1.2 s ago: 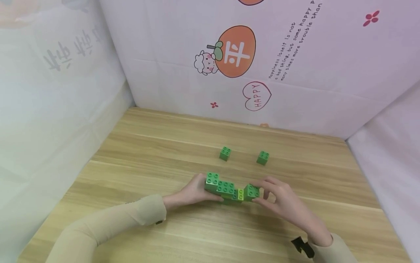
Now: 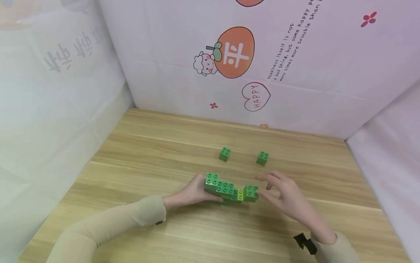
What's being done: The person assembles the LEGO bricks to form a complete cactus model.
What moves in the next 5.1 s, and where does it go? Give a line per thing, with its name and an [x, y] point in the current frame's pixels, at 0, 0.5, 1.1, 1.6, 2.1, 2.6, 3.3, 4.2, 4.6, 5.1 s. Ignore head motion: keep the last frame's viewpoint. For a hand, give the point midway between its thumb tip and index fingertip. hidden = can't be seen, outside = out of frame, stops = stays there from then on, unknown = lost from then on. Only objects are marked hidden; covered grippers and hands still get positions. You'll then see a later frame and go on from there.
green 2x2 LEGO brick: [262, 159] [262, 159] [262, 159] [262, 158] [262, 158] [262, 159] [260, 161] [252, 165] [248, 167] [242, 171]
right hand: [261, 185] [270, 170] [273, 160] [272, 156] [269, 156] [268, 156] [266, 159] [257, 165] [254, 167] [248, 172]

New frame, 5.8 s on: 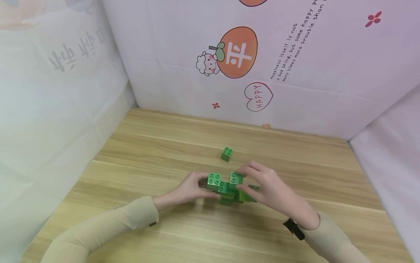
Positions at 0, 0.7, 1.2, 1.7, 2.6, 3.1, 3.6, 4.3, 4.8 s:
right hand: [241, 181] [237, 183] [237, 185] [237, 185] [238, 187] [238, 188] [240, 179] [243, 159] [239, 155]

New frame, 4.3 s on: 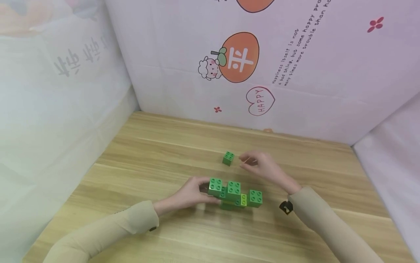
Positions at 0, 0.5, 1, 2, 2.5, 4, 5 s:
green 2x2 LEGO brick: [228, 159] [228, 159] [228, 158] [232, 161] [232, 164] [241, 168] [240, 179]
right hand: [244, 163] [241, 159] [235, 159] [239, 160] [240, 165] [249, 170] [248, 181]

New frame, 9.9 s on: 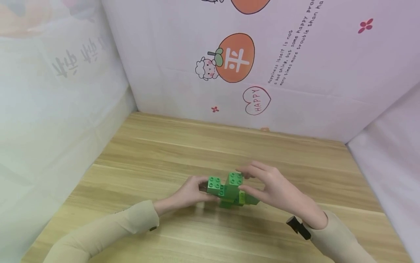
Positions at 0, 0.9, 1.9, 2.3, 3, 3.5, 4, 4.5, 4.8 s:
green LEGO cactus model: [229, 197] [229, 197] [229, 196] [229, 194] [229, 189] [229, 184] [229, 180] [228, 177] [228, 175]
green 2x2 LEGO brick: [231, 191] [231, 192] [231, 191] [231, 188] [231, 178] [231, 170] [231, 165] [230, 161] [229, 159]
green 2x2 LEGO brick: [234, 180] [233, 181] [234, 180] [233, 177] [233, 166] [233, 158] [232, 153] [231, 150] [230, 149]
left hand: [224, 194] [223, 194] [219, 191] [219, 189] [220, 181] [220, 175] [220, 169] [219, 166] [220, 166]
right hand: [243, 181] [258, 192] [259, 195] [260, 193] [259, 187] [258, 179] [257, 174] [255, 170] [254, 168]

